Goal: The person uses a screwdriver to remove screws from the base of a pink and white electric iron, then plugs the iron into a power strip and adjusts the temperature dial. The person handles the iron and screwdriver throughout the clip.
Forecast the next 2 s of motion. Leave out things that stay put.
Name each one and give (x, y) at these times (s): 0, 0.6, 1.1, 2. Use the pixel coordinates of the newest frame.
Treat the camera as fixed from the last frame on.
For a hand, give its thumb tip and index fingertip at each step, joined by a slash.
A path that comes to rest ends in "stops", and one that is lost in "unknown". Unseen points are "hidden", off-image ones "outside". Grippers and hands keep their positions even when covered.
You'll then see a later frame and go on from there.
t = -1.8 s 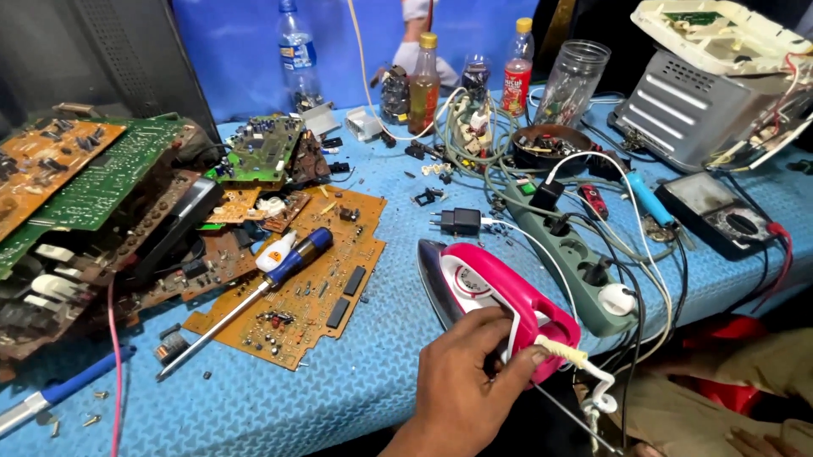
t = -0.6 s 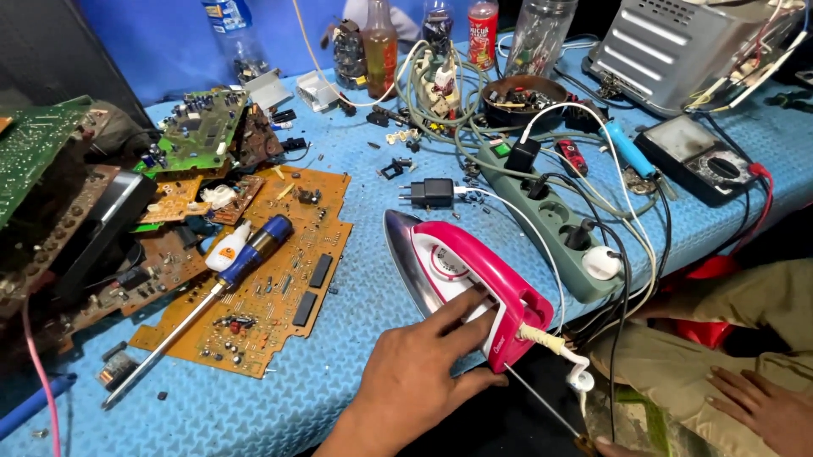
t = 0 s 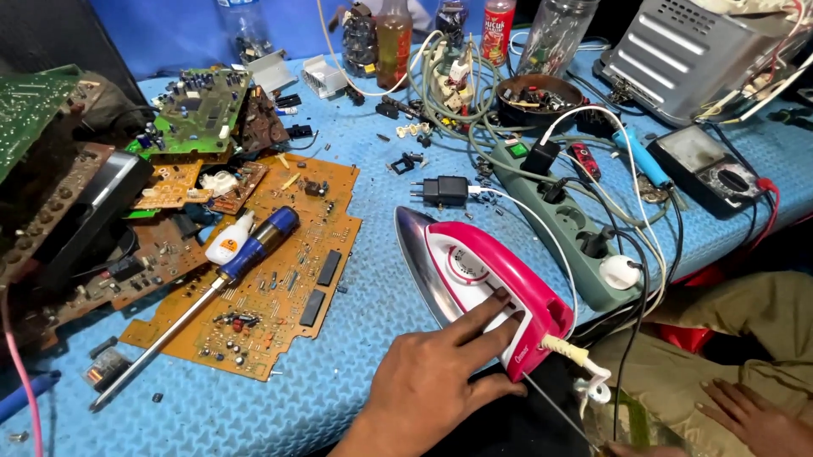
thin screwdriver with black and yellow handle: (584, 438) (593, 447) (596, 440) (602, 443)
left hand: (524, 385)/(520, 324) (523, 388)/(522, 323) (505, 405)/(524, 383) (491, 397)/(520, 377)
right hand: (725, 425)/(689, 394) (724, 439)/(689, 401) (804, 414)/(752, 362) (722, 394)/(693, 363)

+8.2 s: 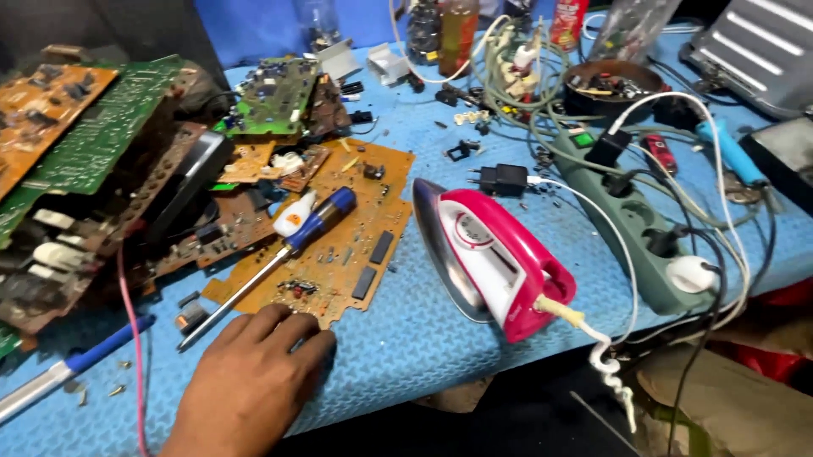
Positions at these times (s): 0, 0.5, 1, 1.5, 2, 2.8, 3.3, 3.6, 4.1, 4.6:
thin screwdriver with black and yellow handle: hidden hidden outside (660, 394) (624, 433) (618, 417) (609, 417) (622, 406) (621, 387) (621, 380)
small metal screw: hidden (414, 359) (520, 384) (565, 371) (564, 356) (564, 333) (571, 333) (560, 317) (560, 308) (560, 308)
left hand: (305, 361)/(318, 350) (408, 365)/(408, 356) (518, 388)/(531, 380) (558, 368)/(564, 362) (551, 362)/(552, 349) (565, 342)/(564, 325) (574, 339)/(579, 333) (570, 329)/(578, 322) (566, 324)/(567, 317) (563, 326)/(564, 318)

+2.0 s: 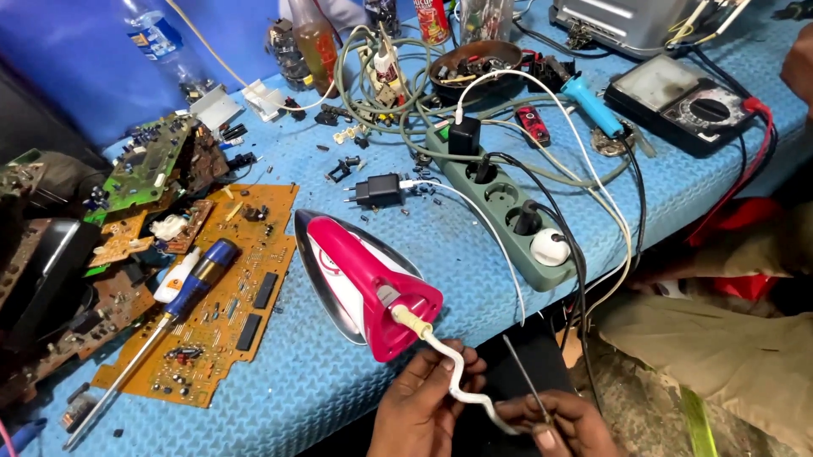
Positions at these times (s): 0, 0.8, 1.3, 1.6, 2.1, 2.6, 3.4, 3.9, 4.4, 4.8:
thin screwdriver with black and yellow handle: (544, 411) (523, 400) (523, 400) (517, 390) (506, 373) (497, 368) (508, 370) (508, 369) (504, 363) (506, 346)
small metal screw: (457, 352) (457, 328) (455, 329) (444, 316) (438, 307) (435, 309) (436, 309) (437, 308) hidden hidden
left hand: (452, 360)/(458, 345) (456, 339)/(460, 319) (456, 336)/(467, 326) (446, 328)/(462, 316) (439, 325)/(453, 313) (439, 327)/(451, 315) (448, 329)/(460, 318) (455, 330)/(465, 319) (458, 331)/(474, 313) (457, 356)/(475, 328)
right hand: (543, 430)/(532, 404) (533, 419)/(522, 385) (533, 417)/(518, 383) (525, 412)/(507, 372) (514, 388)/(493, 366) (505, 378)/(475, 359) (521, 403)/(518, 357) (529, 404)/(530, 371) (551, 397)/(538, 375) (553, 379)/(540, 344)

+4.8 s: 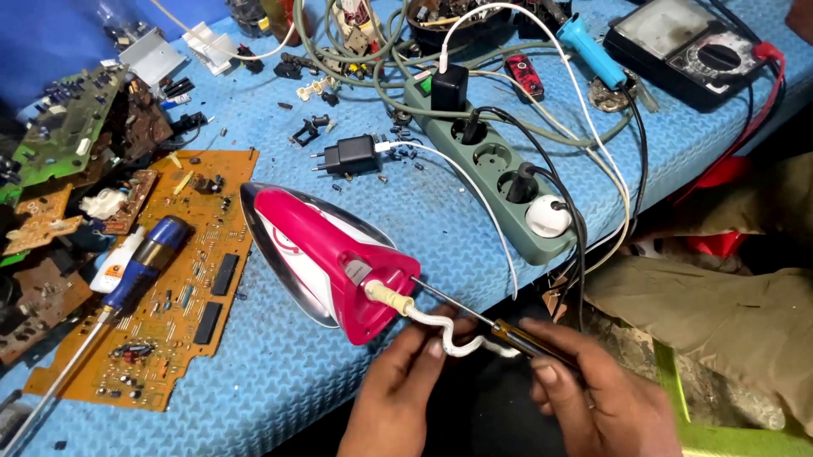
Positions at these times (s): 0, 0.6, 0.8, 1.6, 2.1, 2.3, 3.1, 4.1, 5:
thin screwdriver with black and yellow handle: (495, 326) (495, 323) (494, 327) (492, 334) (500, 330) (492, 335) (500, 334) (494, 339) (477, 320)
left hand: (442, 341)/(461, 308) (351, 219)/(354, 228) (343, 215)/(348, 227) (342, 215)/(348, 227) (341, 218)/(352, 229) (341, 218)/(350, 228) (340, 219)/(350, 233) (338, 219)/(348, 232) (342, 220)/(342, 236)
right hand: (548, 361)/(533, 322) (534, 346)/(534, 333) (516, 358)/(537, 332) (524, 367)/(528, 347) (539, 342)/(518, 366) (513, 364)/(519, 331) (517, 347)/(517, 334) (491, 362)/(505, 326) (487, 333)/(472, 312)

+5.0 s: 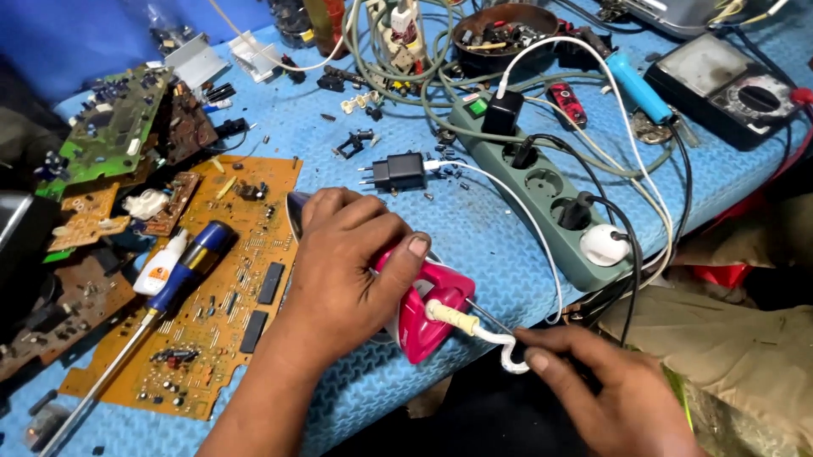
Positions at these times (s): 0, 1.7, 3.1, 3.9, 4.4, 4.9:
thin screwdriver with black and yellow handle: (523, 343) (542, 353) (534, 343) (534, 348) (512, 342) (510, 338)
left hand: (422, 240)/(410, 254) (376, 211)/(388, 238) (378, 208)/(390, 238) (377, 211)/(385, 242) stops
right hand: (534, 357)/(516, 335) (555, 368)/(553, 336) (542, 367)/(536, 329) (554, 362)/(526, 342) (534, 374)/(515, 330) (534, 358)/(515, 322)

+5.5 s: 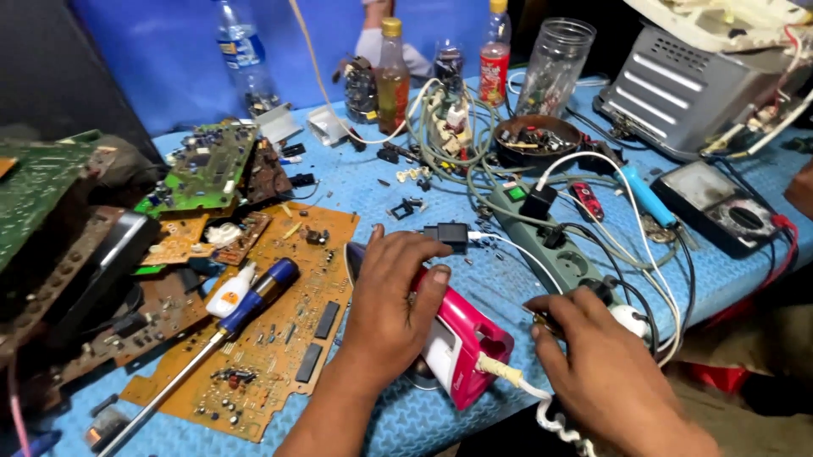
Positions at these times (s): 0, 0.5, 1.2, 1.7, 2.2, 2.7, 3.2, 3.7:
pink and white electric iron: (433, 324) (426, 318) (475, 309) (556, 287) (593, 258) (545, 316) (455, 342) (440, 338)
thin screwdriver with black and yellow handle: (544, 322) (492, 296) stops
left hand: (440, 269)/(446, 257) (299, 238)/(307, 222) (304, 241)/(319, 228) (519, 337)/(481, 220) unknown
right hand: (535, 329)/(532, 308) (499, 293)/(497, 279) (520, 308)/(511, 274) (707, 298)/(661, 300) (802, 170)/(806, 188) (626, 360)/(570, 306) (472, 360)/(476, 306) (447, 352)/(448, 296)

